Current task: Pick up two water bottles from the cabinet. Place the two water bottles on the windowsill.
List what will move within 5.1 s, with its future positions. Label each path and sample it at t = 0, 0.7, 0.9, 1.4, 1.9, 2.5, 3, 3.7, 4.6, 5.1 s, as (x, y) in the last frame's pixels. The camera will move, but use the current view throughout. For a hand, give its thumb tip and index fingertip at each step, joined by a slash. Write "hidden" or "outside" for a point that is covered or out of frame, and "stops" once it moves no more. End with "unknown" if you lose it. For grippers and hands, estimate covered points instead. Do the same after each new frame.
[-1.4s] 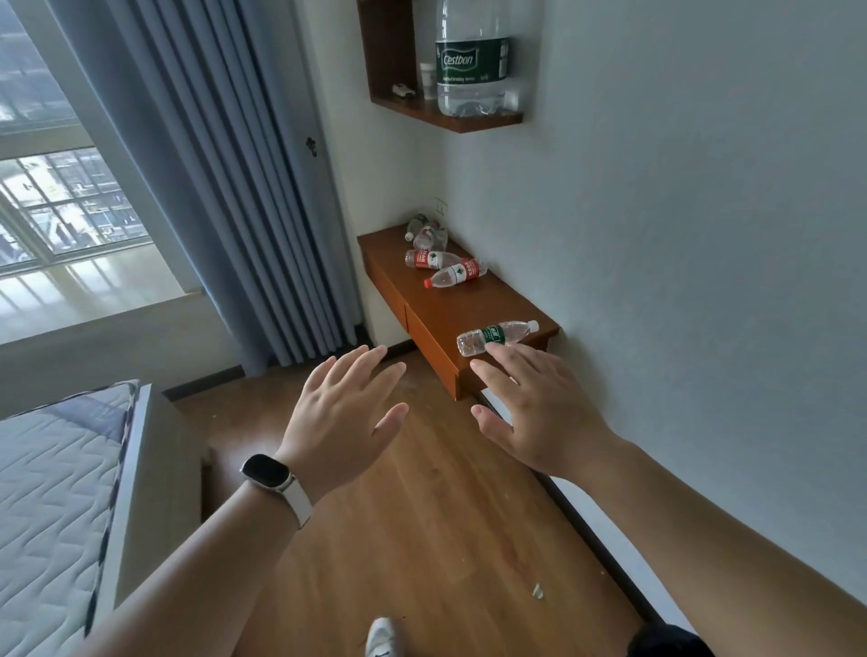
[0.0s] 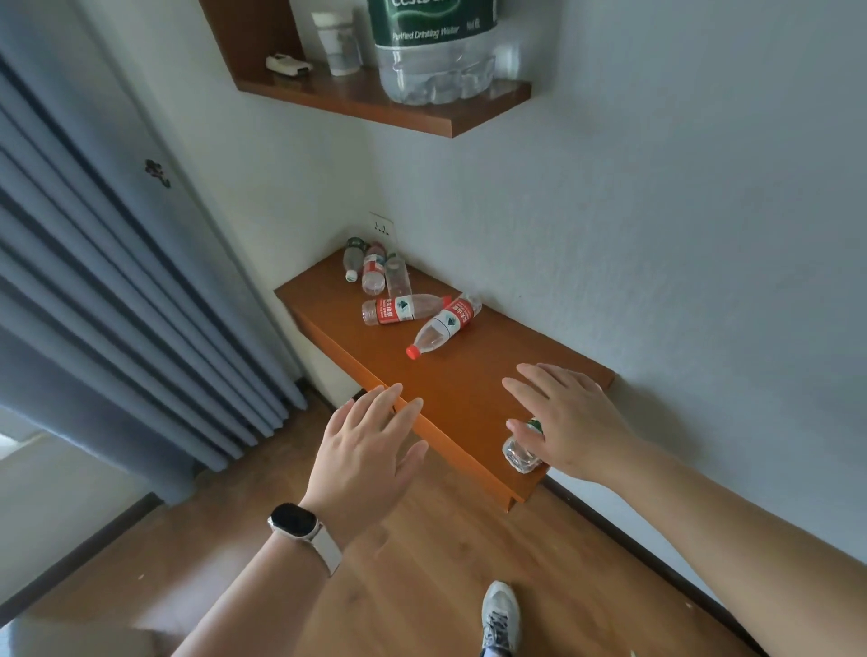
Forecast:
green-label water bottle with white cap: (526, 444) (526, 444) (526, 444) (526, 444) (526, 444) (550, 426) (546, 421) (530, 338) (409, 295) (242, 308)
red-label water bottle with red cap: (446, 324) (446, 324) (446, 324) (446, 324) (446, 324) (444, 327) (449, 333) (455, 309) (333, 303) (174, 339)
left hand: (423, 440)/(413, 410) (477, 316)/(471, 297) (490, 313)/(488, 292) (467, 311)/(468, 297) (451, 314)/(452, 296) (456, 322)/(449, 311) (462, 324)/(457, 318) (470, 298)/(461, 289) (340, 287)/(328, 278) (170, 325)/(163, 316)
right hand: (510, 415)/(506, 379) (536, 329)/(544, 323) (552, 332)/(560, 328) (557, 372)/(570, 363) (532, 403)/(562, 402) (531, 405)/(551, 413) (530, 398)/(549, 403) (513, 326)/(532, 319) (389, 296)/(405, 277) (221, 315)/(233, 293)

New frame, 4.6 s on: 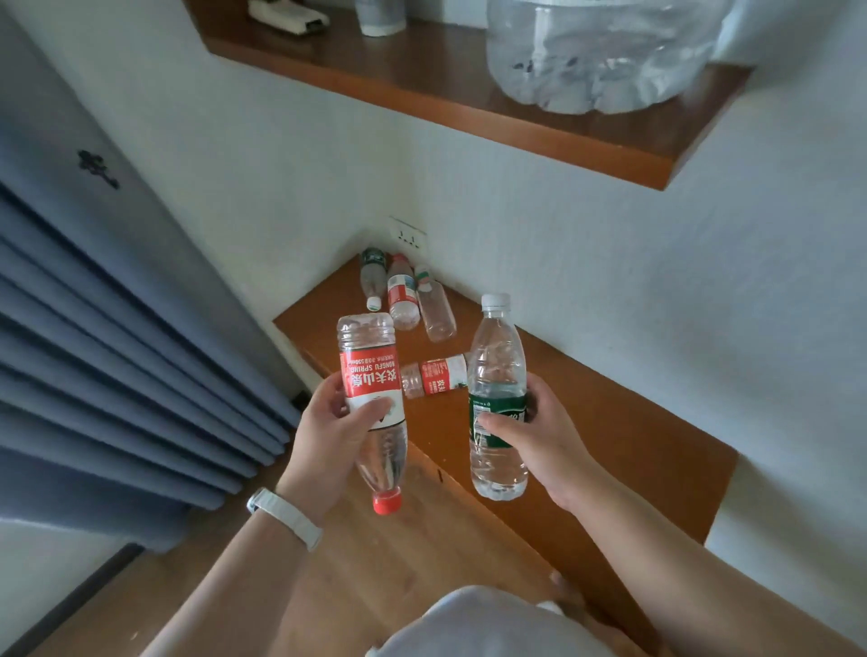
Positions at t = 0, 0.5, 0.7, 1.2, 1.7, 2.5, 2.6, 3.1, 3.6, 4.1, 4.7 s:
green-label water bottle with white cap: (497, 404) (233, 446) (141, 471) outside outside outside outside outside outside outside outside
red-label water bottle with red cap: (375, 406) (111, 495) outside outside outside outside outside outside outside outside outside
left hand: (391, 397)/(368, 374) (123, 486)/(110, 461) (13, 537)/outside outside outside outside outside outside outside outside outside
right hand: (475, 417)/(492, 378) (208, 469)/(223, 424) (113, 500)/(128, 449) outside outside outside outside outside outside outside outside

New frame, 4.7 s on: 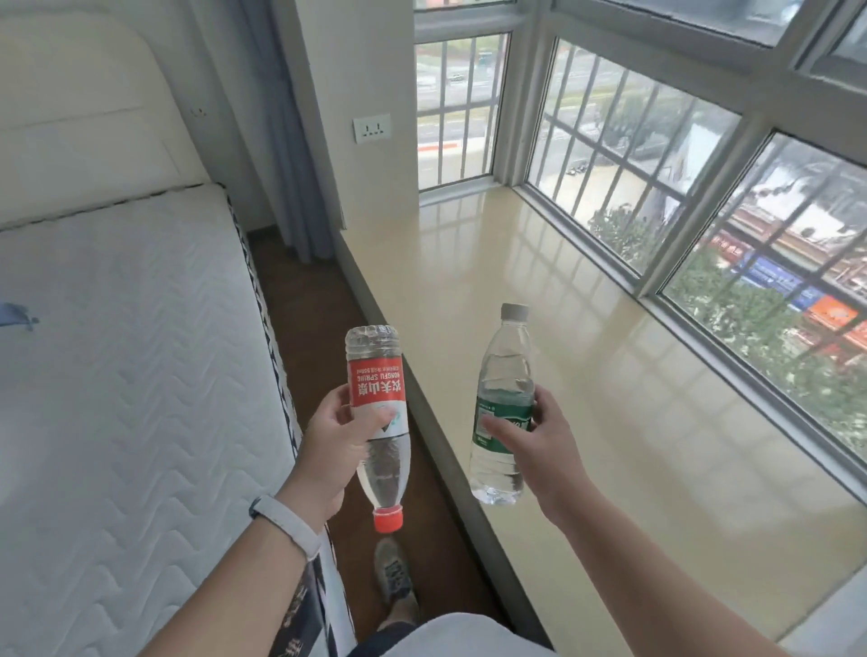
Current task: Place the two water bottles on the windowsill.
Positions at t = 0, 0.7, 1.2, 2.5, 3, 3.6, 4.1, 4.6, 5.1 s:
green-label water bottle with white cap: (504, 410) (345, 223) (346, 173) (358, 93) (375, 106) (402, 146) (405, 161) (406, 166) (394, 143)
red-label water bottle with red cap: (379, 423) (316, 315) (291, 298) (356, 229) (372, 251) (380, 282) (387, 286) (386, 279) (394, 280)
left hand: (392, 407)/(379, 388) (290, 262)/(281, 252) (284, 217)/(273, 216) (341, 149)/(339, 147) (361, 171)/(360, 177) (384, 213)/(380, 216) (392, 222)/(386, 220) (386, 219)/(383, 212) (378, 189)/(384, 185)
right hand: (483, 421)/(504, 388) (363, 260)/(377, 237) (353, 216)/(364, 197) (373, 144)/(389, 137) (390, 156)/(405, 150) (404, 184)/(416, 176) (404, 193)/(418, 189) (404, 200)/(418, 193) (411, 186)/(423, 183)

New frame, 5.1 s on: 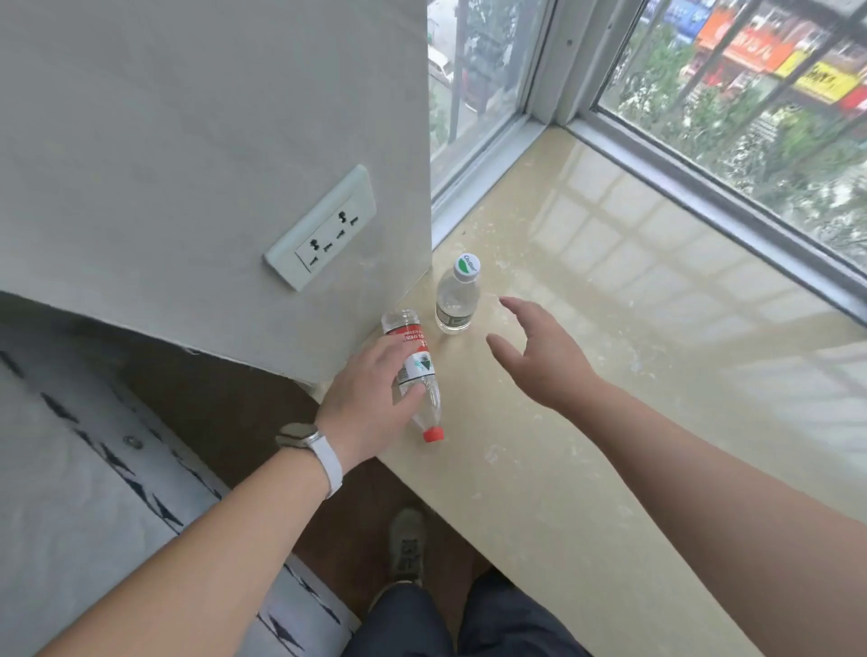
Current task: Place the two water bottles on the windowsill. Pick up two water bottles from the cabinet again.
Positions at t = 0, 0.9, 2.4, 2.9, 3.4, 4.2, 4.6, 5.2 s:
left hand: (417, 382)/(415, 345) (562, 650)/(590, 512) unknown
right hand: (493, 334)/(504, 295) outside/(739, 591) unknown

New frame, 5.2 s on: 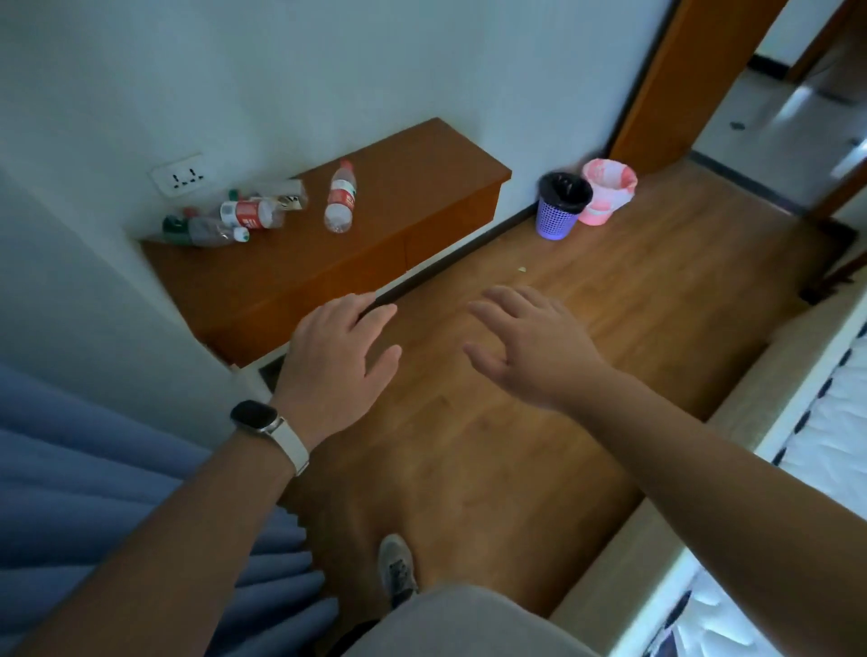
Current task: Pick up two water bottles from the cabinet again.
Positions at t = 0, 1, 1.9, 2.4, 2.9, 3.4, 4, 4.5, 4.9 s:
red-label water bottle with red cap: (341, 196) (341, 196) (341, 196) (341, 196) (341, 196) (329, 196) (322, 200) (336, 183) (345, 174)
left hand: (399, 347)/(390, 312) (317, 204)/(302, 186) (341, 152)/(320, 137) (302, 173)/(288, 161) (273, 165)/(260, 166) (282, 169)/(262, 183) (290, 180)/(247, 182) (295, 181)/(248, 190) (304, 176)/(276, 197)
right hand: (465, 343)/(464, 301) (367, 193)/(364, 174) (388, 130)/(376, 124) (343, 120)/(336, 120) (339, 160)/(340, 165) (324, 181)/(343, 189) (307, 187)/(331, 196) (325, 178)/(340, 176) (335, 170)/(348, 166)

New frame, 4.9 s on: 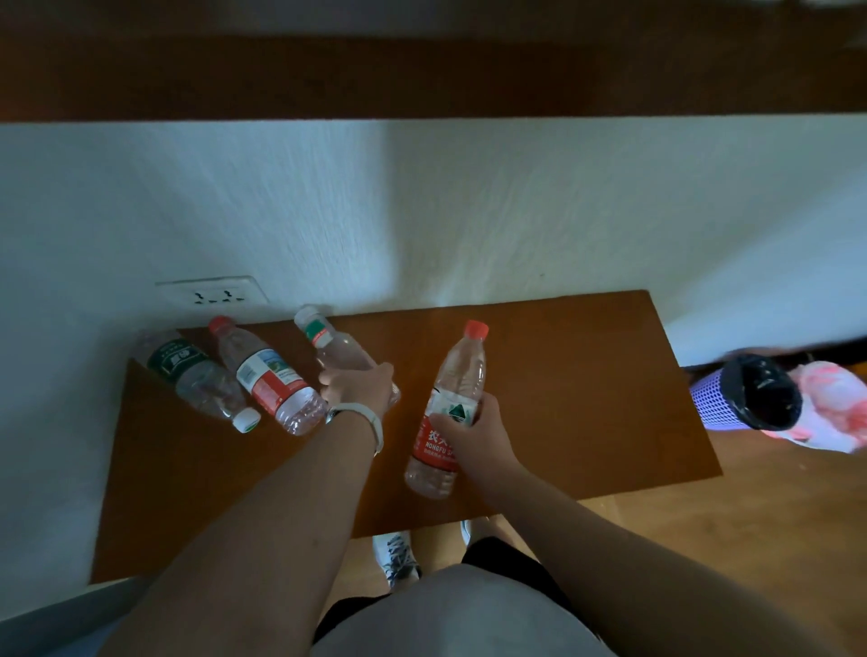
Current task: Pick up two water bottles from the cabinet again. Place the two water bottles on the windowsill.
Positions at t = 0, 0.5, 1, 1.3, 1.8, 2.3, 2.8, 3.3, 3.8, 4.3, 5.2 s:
red-label water bottle with red cap: (448, 412) (470, 419) (471, 396) (466, 396) (378, 507) outside outside hidden hidden hidden hidden
square clear bottle with white cap: (348, 360) (358, 368) (306, 367) (280, 403) outside outside outside hidden hidden hidden hidden
left hand: (388, 372)/(334, 374) (381, 391)/(340, 371) (346, 402)/(303, 377) (340, 453)/(285, 424) outside outside unknown
right hand: (432, 415)/(462, 395) (454, 426)/(479, 404) (459, 406)/(467, 378) (462, 432)/(454, 379) (399, 578)/(350, 494) outside outside unknown

